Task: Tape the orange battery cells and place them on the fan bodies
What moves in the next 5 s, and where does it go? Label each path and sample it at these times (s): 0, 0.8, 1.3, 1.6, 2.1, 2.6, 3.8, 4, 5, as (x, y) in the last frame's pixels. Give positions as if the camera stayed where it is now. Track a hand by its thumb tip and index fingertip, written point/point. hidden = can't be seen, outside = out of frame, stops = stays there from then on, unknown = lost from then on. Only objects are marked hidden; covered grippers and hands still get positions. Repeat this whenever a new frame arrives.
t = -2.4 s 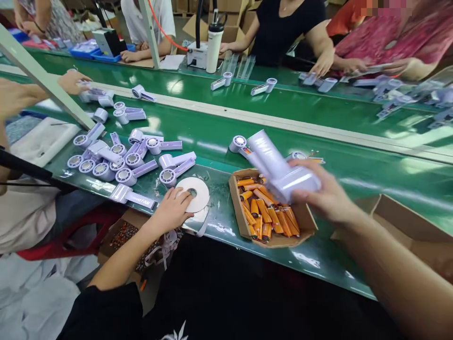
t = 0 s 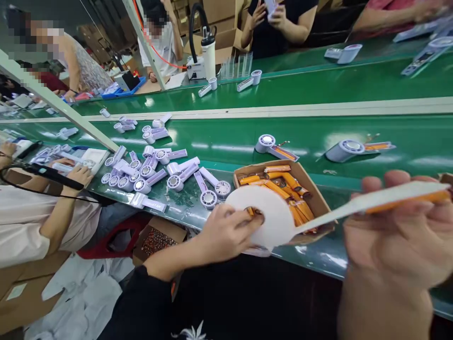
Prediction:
white tape roll: (259, 216) (277, 260) (275, 206) (275, 206) (275, 206) (275, 206) (225, 195) (184, 180) (242, 201)
lilac fan body: (205, 192) (205, 192) (201, 192) (216, 148) (241, 147) (243, 150) (295, 132) stops
orange battery cell: (407, 200) (390, 228) (381, 241) (314, 177) (256, 124) (249, 145) (314, 137) stops
left hand: (260, 251)/(264, 227) (260, 265)/(273, 249) (212, 208)/(199, 197) (205, 171)/(216, 160) (237, 155)/(237, 154) (243, 144)/(243, 147) (218, 214)/(225, 202) (190, 202)/(192, 187) (224, 218)/(242, 211)

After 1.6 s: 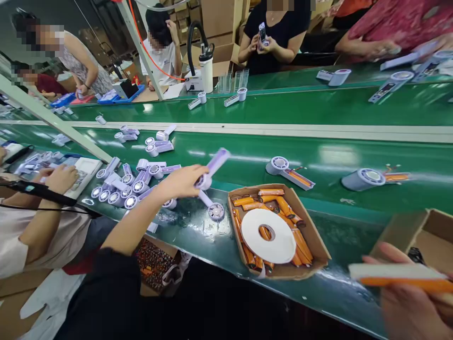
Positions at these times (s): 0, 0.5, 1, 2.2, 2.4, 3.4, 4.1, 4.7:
white tape roll: (268, 235) (268, 235) (268, 235) (216, 225) (175, 207) (232, 234) (243, 244) (244, 246)
lilac fan body: (211, 170) (236, 165) (239, 169) (287, 180) stops
orange battery cell: (306, 222) (250, 153) (244, 166) (307, 184) stops
orange battery cell: hidden hidden hidden hidden hidden (270, 232) (295, 237) (318, 250)
left hand: (199, 191)/(211, 180) (233, 173)/(232, 171) (239, 161)/(238, 164) (210, 243)/(217, 232) (181, 228)/(183, 214) (216, 248)/(234, 243) (225, 262)/(244, 256) (232, 265)/(251, 259)

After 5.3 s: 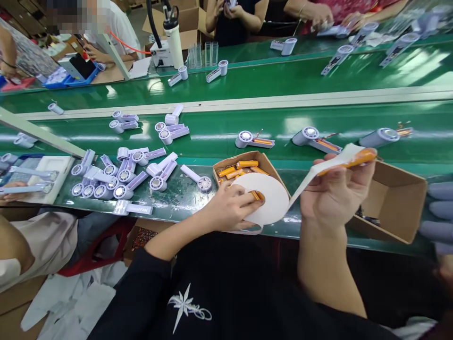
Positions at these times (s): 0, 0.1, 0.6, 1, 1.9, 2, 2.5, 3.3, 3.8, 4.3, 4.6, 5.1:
white tape roll: (260, 198) (253, 191) (260, 220) (253, 198) (253, 198) (253, 198) (253, 198) (253, 198) (244, 186) (138, 161) (219, 191) (229, 200)
lilac fan body: (198, 179) (198, 179) (198, 179) (197, 178) (201, 154) (219, 139) (227, 144) (231, 145) (256, 135) stops
orange battery cell: (348, 161) (385, 163) (302, 187) (344, 200) (328, 197) (328, 180) (250, 136) (247, 147) stops
orange battery cell: hidden hidden hidden hidden hidden hidden hidden hidden hidden hidden (284, 171) (280, 187)
left hand: (252, 228)/(257, 206) (253, 216)/(258, 194) (251, 240)/(261, 230) (218, 201)/(218, 183) (197, 167)/(197, 163) (205, 154)/(212, 151) (223, 147)/(224, 150) (238, 146)/(242, 144) (243, 211)/(245, 190) (166, 186)/(168, 176) (203, 196)/(220, 194) (221, 211)/(233, 207)
right hand: (334, 171)/(372, 158) (343, 168)/(398, 154) (303, 185)/(337, 170) (314, 205)/(356, 193) (308, 201)/(332, 186) (303, 190)/(332, 173) (245, 142)/(251, 132) (248, 148)/(244, 144) (263, 224)/(256, 215) (258, 178)/(252, 173) (269, 176)/(267, 164) (255, 194)/(254, 186)

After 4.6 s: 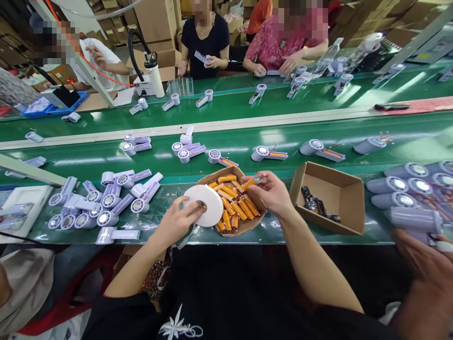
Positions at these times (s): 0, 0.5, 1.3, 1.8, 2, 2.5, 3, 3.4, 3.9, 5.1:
white tape roll: (203, 205) (213, 213) (231, 186) (231, 186) (231, 186) (231, 186) (229, 179) (164, 184) (206, 198) (216, 208)
lilac fan body: (190, 153) (190, 153) (200, 160) (206, 162) (205, 161) (207, 163) (236, 154) stops
orange battery cell: (248, 183) (243, 197) (271, 177) (217, 152) (215, 155) (227, 157) (244, 159) stops
left hand: (189, 212)/(204, 208) (206, 224)/(217, 219) (198, 165)/(201, 163) (205, 164)/(206, 165) (205, 154)/(208, 154) (209, 152)/(211, 152) (222, 194)/(230, 186) (172, 199)/(176, 189) (195, 212)/(206, 204) (203, 217)/(214, 218)
right hand: (243, 187)/(241, 176) (233, 205)/(232, 198) (262, 181)/(270, 166) (213, 154)/(213, 147) (211, 160)/(211, 152) (210, 169)/(211, 164) (254, 209)/(249, 203) (218, 208)/(219, 206) (224, 189)/(226, 187) (241, 215)/(234, 200)

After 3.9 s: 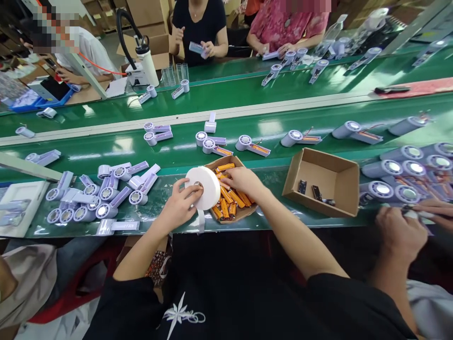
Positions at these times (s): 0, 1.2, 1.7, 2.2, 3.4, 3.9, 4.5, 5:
white tape roll: (203, 187) (213, 196) (241, 242) (224, 184) (224, 184) (224, 184) (224, 184) (208, 178)
lilac fan body: (211, 123) (211, 123) (211, 123) (211, 123) hidden (194, 151) (219, 143) (219, 143)
orange battery cell: hidden (241, 189) (313, 152) (307, 160) (199, 145) (202, 155) (210, 151) (222, 145)
left hand: (192, 201)/(203, 193) (201, 205)/(212, 206) (225, 241)/(239, 234) (231, 134)/(231, 132) unknown
right hand: (221, 178)/(224, 176) (238, 201)/(231, 188) (293, 161)/(294, 159) (291, 174)/(307, 162) (200, 149)/(198, 144) (200, 156)/(199, 152) (243, 162)/(236, 163) (209, 221)/(212, 232)

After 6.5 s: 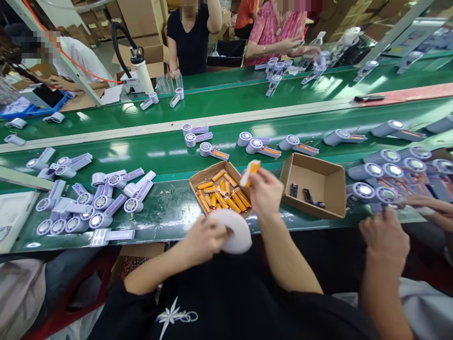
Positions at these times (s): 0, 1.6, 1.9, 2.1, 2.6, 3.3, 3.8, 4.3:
white tape roll: (230, 231) (220, 203) (220, 203) (220, 203) (220, 203) (219, 201) (203, 191) (152, 185)
lilac fan body: hidden (183, 160) (183, 161) (185, 162) (190, 161) (196, 151) stops
orange battery cell: (252, 173) (211, 151) (195, 160) (188, 163) (195, 162) (205, 150) stops
left hand: (216, 233)/(225, 224) (181, 161)/(183, 163) (186, 156)/(189, 157) (188, 155)/(191, 155) (192, 154)/(193, 154) (211, 207)/(223, 195) (206, 213)/(205, 198) (168, 206)/(162, 190)
right hand: (246, 172)/(250, 164) (211, 159)/(207, 148) unknown

